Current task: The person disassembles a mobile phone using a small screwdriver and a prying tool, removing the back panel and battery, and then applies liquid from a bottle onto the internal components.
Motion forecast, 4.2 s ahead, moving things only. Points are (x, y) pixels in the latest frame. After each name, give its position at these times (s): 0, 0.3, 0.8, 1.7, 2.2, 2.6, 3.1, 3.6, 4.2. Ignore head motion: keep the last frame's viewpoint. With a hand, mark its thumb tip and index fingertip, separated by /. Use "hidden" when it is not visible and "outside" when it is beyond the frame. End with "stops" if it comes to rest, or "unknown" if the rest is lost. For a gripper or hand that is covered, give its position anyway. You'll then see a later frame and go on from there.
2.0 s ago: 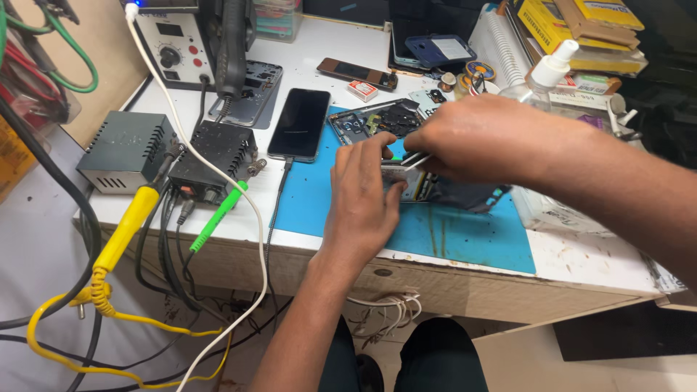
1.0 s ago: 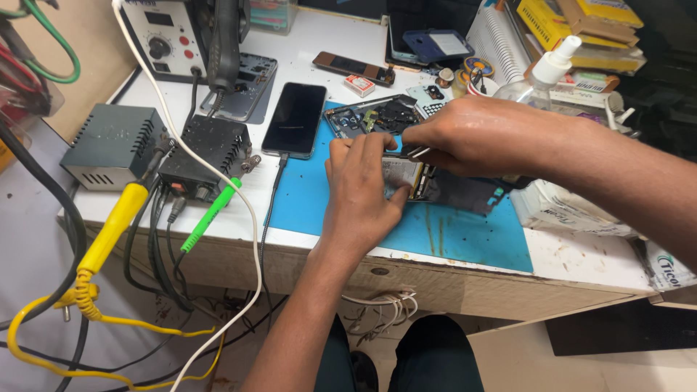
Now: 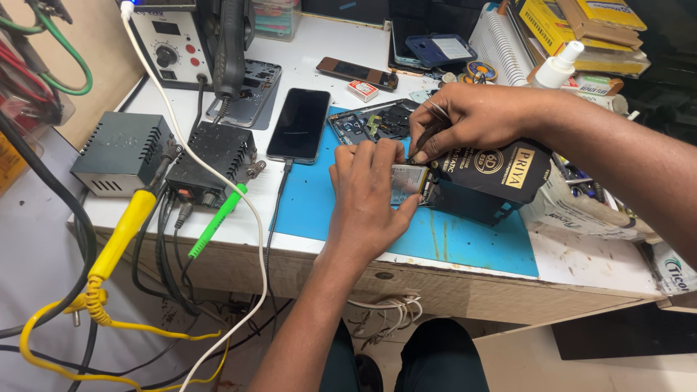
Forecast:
opened phone with battery and black flap: (425, 188) (425, 187) (427, 188) (427, 195) (428, 191) (423, 187) (420, 183) (398, 190) (399, 195)
black PRIYA prying card: (488, 166) (490, 163) (491, 163) (488, 162) (473, 146) (455, 129) (431, 120) (432, 115) (436, 120)
clear spray bottle: (548, 78) (548, 78) (548, 78) (548, 78) (548, 78) (593, 115) outside (473, 236) (464, 240)
left hand: (418, 201)/(404, 158) (419, 203)/(400, 161) (421, 206)/(405, 162) (422, 173)/(409, 165) (416, 163)/(396, 154) (405, 163)/(384, 157) (393, 161)/(374, 162) (377, 165)/(374, 159) (373, 167)/(377, 162)
right hand: (422, 162)/(423, 158) (423, 164)/(424, 160) (423, 164)/(421, 163) (421, 172)/(422, 161) (589, 52)/outside (547, 93)/(570, 68) (674, 62)/outside (404, 179)/(396, 143) (415, 185)/(385, 144)

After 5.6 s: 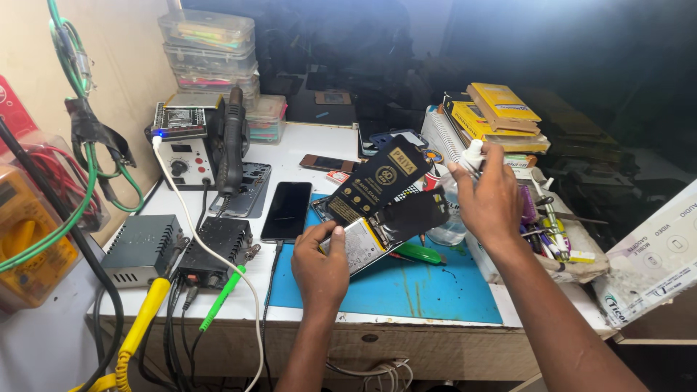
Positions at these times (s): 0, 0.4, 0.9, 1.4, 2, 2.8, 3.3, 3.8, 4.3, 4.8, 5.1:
opened phone with battery and black flap: (372, 235) (388, 245) (397, 260) (395, 254) (393, 253) (392, 253) (394, 254) (393, 256) (392, 254) (395, 255) (399, 256)
black PRIYA prying card: (378, 180) (416, 205) (450, 243) (442, 243) (440, 240) (441, 244) (443, 243) (451, 246) (450, 252) (510, 240) (470, 236)
clear spray bottle: (453, 205) (458, 180) stops
metal tweezers: hidden hidden (408, 224) (400, 212) (401, 200) (397, 208) (401, 207) (399, 235) (407, 234) (484, 210) (479, 216)
left hand: (338, 230)/(337, 224) (357, 231)/(359, 225) (372, 240)/(374, 233) (388, 263)/(374, 218) (390, 260)/(374, 219) (389, 261)/(373, 218) (391, 262)/(373, 220) (389, 261)/(373, 223) (388, 262)/(371, 223) (389, 262)/(372, 227) (393, 264)/(377, 241)
right hand: (454, 167)/(484, 149) (475, 158)/(509, 123) (404, 236)/(388, 217) (400, 229)/(387, 226) (392, 233)/(380, 226) (399, 238)/(392, 236) (397, 238)/(386, 234) (409, 244)/(389, 231) (405, 243)/(394, 230) (475, 213)/(476, 187) (458, 211)/(475, 180)

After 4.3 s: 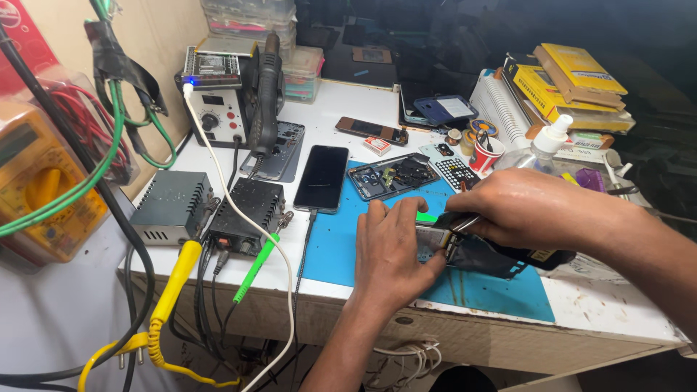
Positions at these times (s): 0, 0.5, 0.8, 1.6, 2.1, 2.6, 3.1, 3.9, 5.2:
opened phone with battery and black flap: (444, 245) (448, 247) (452, 247) (448, 240) (447, 240) (446, 239) (443, 239) (443, 236) (390, 201)
black PRIYA prying card: (517, 250) (593, 243) (543, 233) (529, 266) stops
metal tweezers: (465, 224) (562, 204) (557, 210) (540, 231) (516, 234) (513, 244) (500, 252) (603, 227) (462, 269)
green utility knife: (426, 218) (426, 218) (426, 218) (426, 218) (426, 218) (426, 218) (426, 218) hidden (452, 194)
left hand: (438, 253)/(423, 208) (440, 253)/(425, 213) (444, 256)/(429, 228) (444, 251)/(422, 222) (442, 252)/(421, 222) (442, 250)/(421, 223) (441, 249)/(420, 221) (440, 245)/(413, 221) (388, 206)/(373, 197)
right hand: (462, 235)/(449, 218) (549, 207)/(552, 176) (531, 203)/(556, 167) (517, 229)/(525, 225) (492, 233)/(501, 227) (487, 241)/(493, 234) (482, 251)/(482, 243) (573, 231)/(584, 204) (447, 166)/(441, 157)

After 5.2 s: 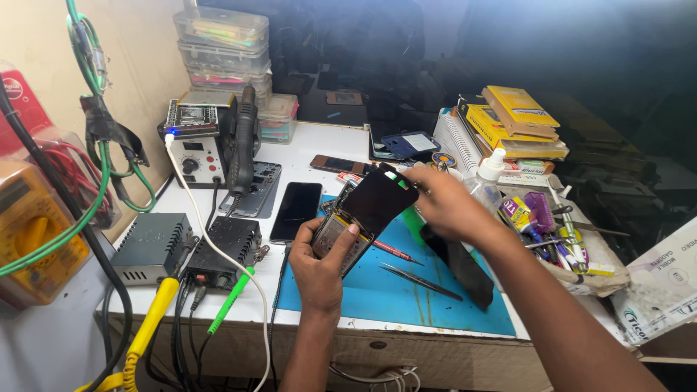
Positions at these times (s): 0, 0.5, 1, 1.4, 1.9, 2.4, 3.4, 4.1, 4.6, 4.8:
opened phone with battery and black flap: (355, 225) (406, 275) (410, 281) (412, 277) (410, 277) (405, 273) (405, 273) (403, 281) (397, 275) (400, 280)
green utility knife: (412, 216) (587, 211) (529, 247) (512, 224) (442, 199) (395, 216) (400, 207) (400, 199) (383, 224) (387, 234)
left hand: (352, 229)/(340, 223) (404, 283)/(380, 258) (405, 288)/(387, 263) (404, 285)/(388, 256) (402, 283)/(390, 252) (401, 281)/(388, 248) (397, 279)/(379, 236) (393, 249)/(388, 249) (387, 256)/(379, 249) (394, 265)/(382, 260)
right hand: (405, 191)/(399, 183) (654, 191)/(593, 187) (535, 247)/(525, 241) (515, 222)/(494, 225) (438, 220)/(439, 212) (402, 242)/(404, 216) (409, 232)/(397, 206) (401, 225)/(392, 206) (394, 248)/(390, 231) (396, 261)/(392, 246)

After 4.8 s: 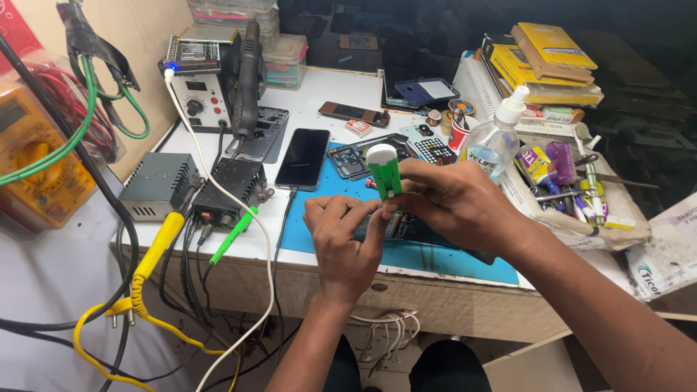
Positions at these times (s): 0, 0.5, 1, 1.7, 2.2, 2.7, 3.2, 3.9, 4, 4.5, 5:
metal tweezers: hidden hidden hidden (407, 210) (414, 202) (448, 144) (459, 237) (416, 230) (413, 228) (401, 233) (411, 226)
green utility knife: (387, 179) (389, 176) (378, 174) (376, 199) (372, 234) (375, 202) (370, 177) (370, 170) stops
left hand: (393, 210)/(382, 207) (397, 214)/(380, 221) (394, 213)/(380, 221) (395, 221)/(381, 220) (393, 233)/(381, 223) (393, 217)/(377, 214) (391, 209)/(381, 213) (390, 208)/(380, 215) (392, 208)/(379, 215) (391, 207)/(381, 215) (391, 209)/(378, 220)
right hand: (394, 205)/(391, 190) (402, 211)/(392, 187) (398, 209)/(390, 190) (419, 184)/(414, 178) (405, 201)/(406, 193) (449, 149)/(460, 124) (488, 252)/(493, 250) (433, 253)/(432, 251) (430, 253)/(429, 251) (411, 268)/(404, 261) (433, 231)/(423, 226)

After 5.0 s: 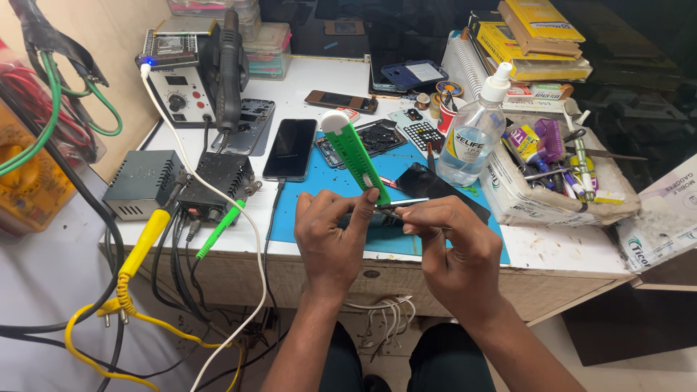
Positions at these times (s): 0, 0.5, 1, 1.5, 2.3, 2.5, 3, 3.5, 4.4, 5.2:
metal tweezers: (394, 215) (383, 223) (407, 202) (382, 217) (420, 193) (420, 191) (386, 209) (409, 198) (376, 218) (409, 179)
green utility knife: (355, 158) (357, 159) (353, 162) (342, 164) (341, 163) (341, 161) (328, 161) (319, 166) stops
left hand: (378, 197)/(367, 209) (379, 196)/(368, 207) (376, 197)/(367, 206) (372, 193)/(369, 193) (373, 192)/(367, 194) (373, 191)/(367, 194) (364, 183)/(362, 190) (360, 184)/(359, 198) (356, 180)/(352, 192) (359, 182)/(353, 193)
right hand: (422, 218)/(410, 213) (401, 243)/(387, 238) (428, 201)/(408, 198) (406, 232)/(392, 225) (432, 192)/(415, 191) (428, 189)/(415, 190) (421, 217)/(397, 210) (426, 195)/(410, 196) (406, 226)/(392, 221) (426, 176)/(414, 173)

